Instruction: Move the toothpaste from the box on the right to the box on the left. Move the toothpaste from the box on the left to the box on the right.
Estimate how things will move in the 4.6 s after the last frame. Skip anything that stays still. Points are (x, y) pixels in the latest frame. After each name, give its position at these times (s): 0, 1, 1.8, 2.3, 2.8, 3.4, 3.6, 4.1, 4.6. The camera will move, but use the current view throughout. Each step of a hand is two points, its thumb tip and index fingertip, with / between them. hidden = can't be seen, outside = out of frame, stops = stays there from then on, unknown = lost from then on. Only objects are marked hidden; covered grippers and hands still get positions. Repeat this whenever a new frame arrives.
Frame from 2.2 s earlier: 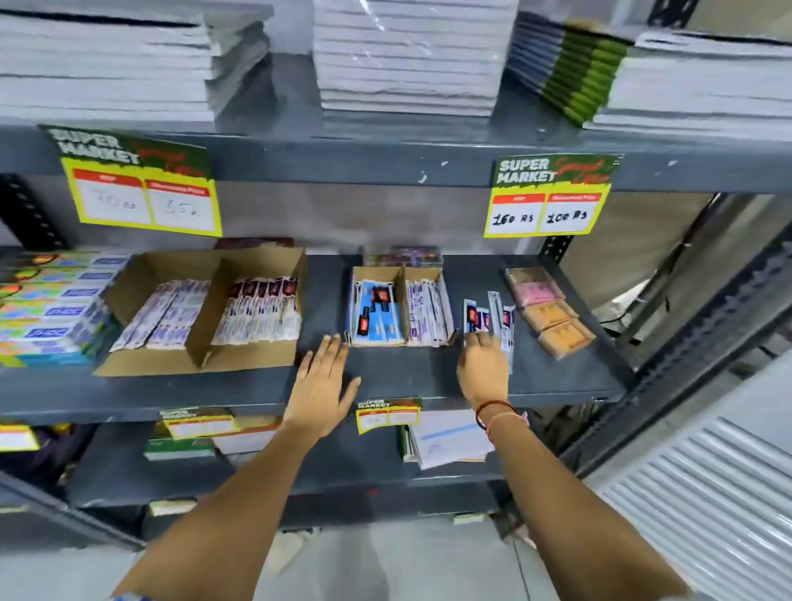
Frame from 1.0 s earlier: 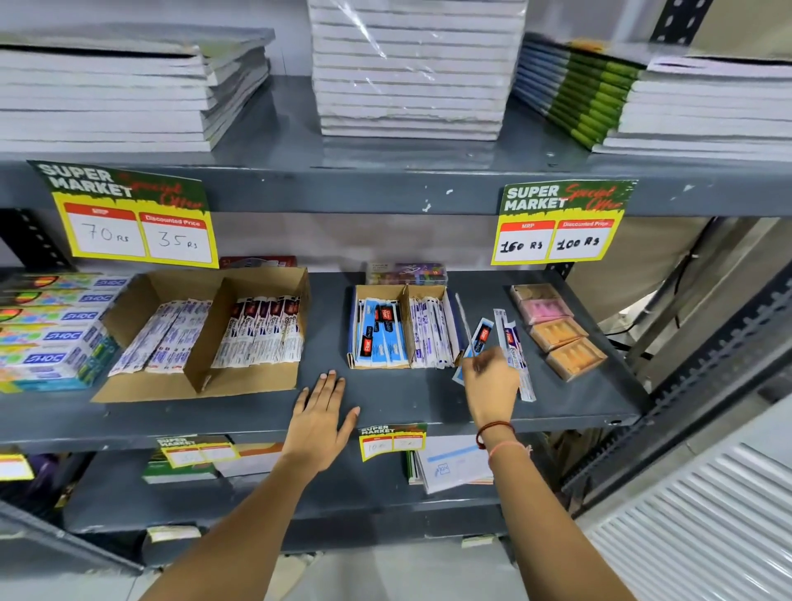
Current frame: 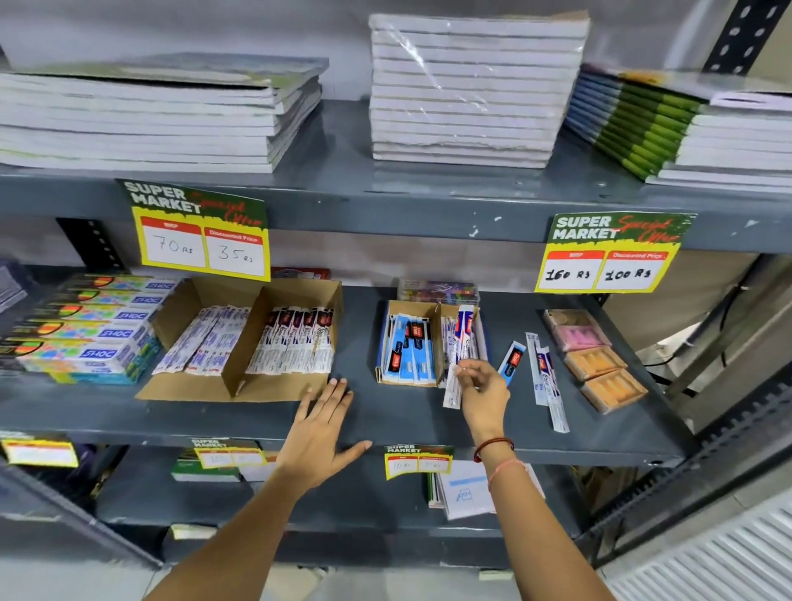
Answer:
white packet with red and navy label: (459, 356) (315, 339) (320, 331) hidden hidden hidden hidden hidden hidden
blue packet with red and black label: (509, 367) (509, 367) (509, 367) (509, 367) (504, 373) (506, 338) (464, 326) (423, 328) (422, 339)
left hand: (369, 436)/(347, 401) (308, 439)/(288, 393) (307, 439)/(290, 390) (361, 436)/(348, 389) (365, 440)/(343, 401) (374, 438)/(350, 396) (380, 438)/(357, 395) (372, 441)/(349, 404) (373, 440)/(350, 405)
right hand: (461, 372)/(459, 367) (322, 360)/(314, 356) (305, 364)/(304, 344) (411, 334)/(405, 324) (500, 371)/(512, 378) (500, 350)/(508, 351) (458, 341)/(464, 340) (431, 346)/(431, 343) (425, 347)/(425, 346)

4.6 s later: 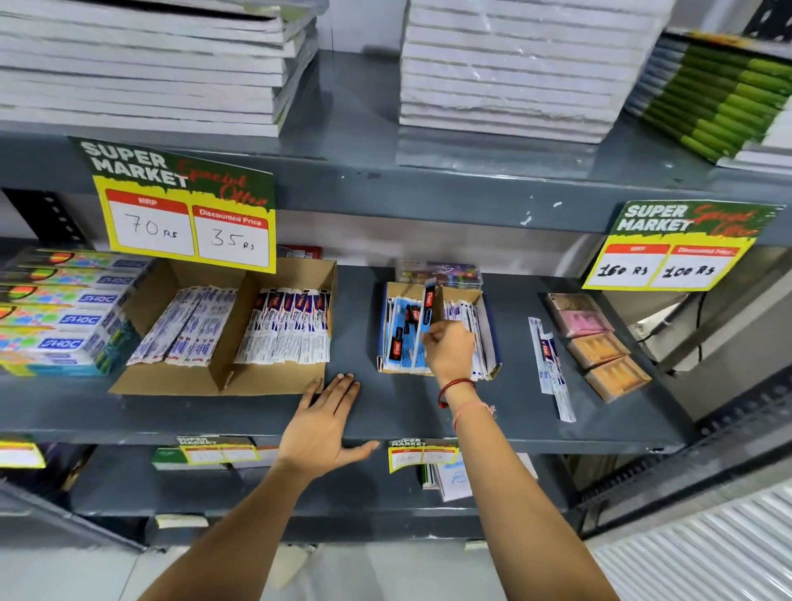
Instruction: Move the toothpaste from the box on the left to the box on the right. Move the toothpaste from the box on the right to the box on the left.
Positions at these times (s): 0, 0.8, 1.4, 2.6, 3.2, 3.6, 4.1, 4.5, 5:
blue packet with red and black label: (397, 336) (397, 336) (394, 342) (411, 272) (413, 332) (412, 315) (416, 331) hidden hidden
right hand: (430, 335)/(429, 333) (429, 327)/(425, 323) (405, 335)/(383, 337) (412, 270)/(410, 266) (402, 324)/(404, 314) (409, 329)/(404, 324) (424, 327)/(416, 312) (523, 352)/(522, 346) (555, 381)/(562, 384)

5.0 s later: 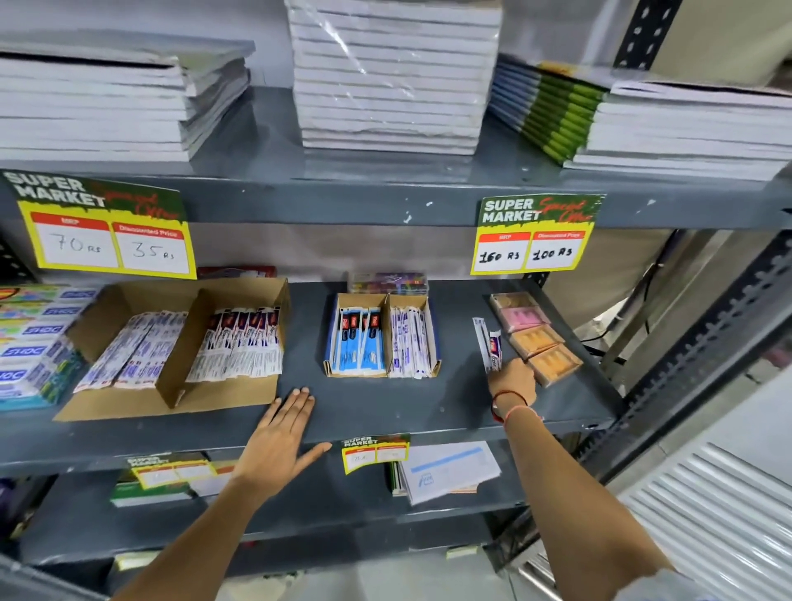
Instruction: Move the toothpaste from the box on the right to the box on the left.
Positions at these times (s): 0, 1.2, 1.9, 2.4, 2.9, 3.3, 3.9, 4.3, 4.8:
white packet with red and navy label: (497, 356) (279, 336) (263, 323) (261, 328) hidden hidden hidden hidden hidden
blue packet with white back: (483, 343) (483, 343) (483, 343) (483, 343) (483, 343) (480, 341) (461, 352) (445, 351) (452, 337)
left hand: (328, 435)/(303, 407) (273, 443)/(241, 408) (273, 448)/(245, 401) (272, 445)/(242, 397) (282, 442)/(249, 402) stops
right hand: (496, 372)/(504, 374) (281, 339)/(277, 340) (254, 345)/(248, 339) (244, 334)/(243, 330) (373, 321)/(369, 311) (488, 361)/(501, 361) (460, 368)/(472, 367) (449, 364)/(454, 367) (460, 352)/(463, 355)

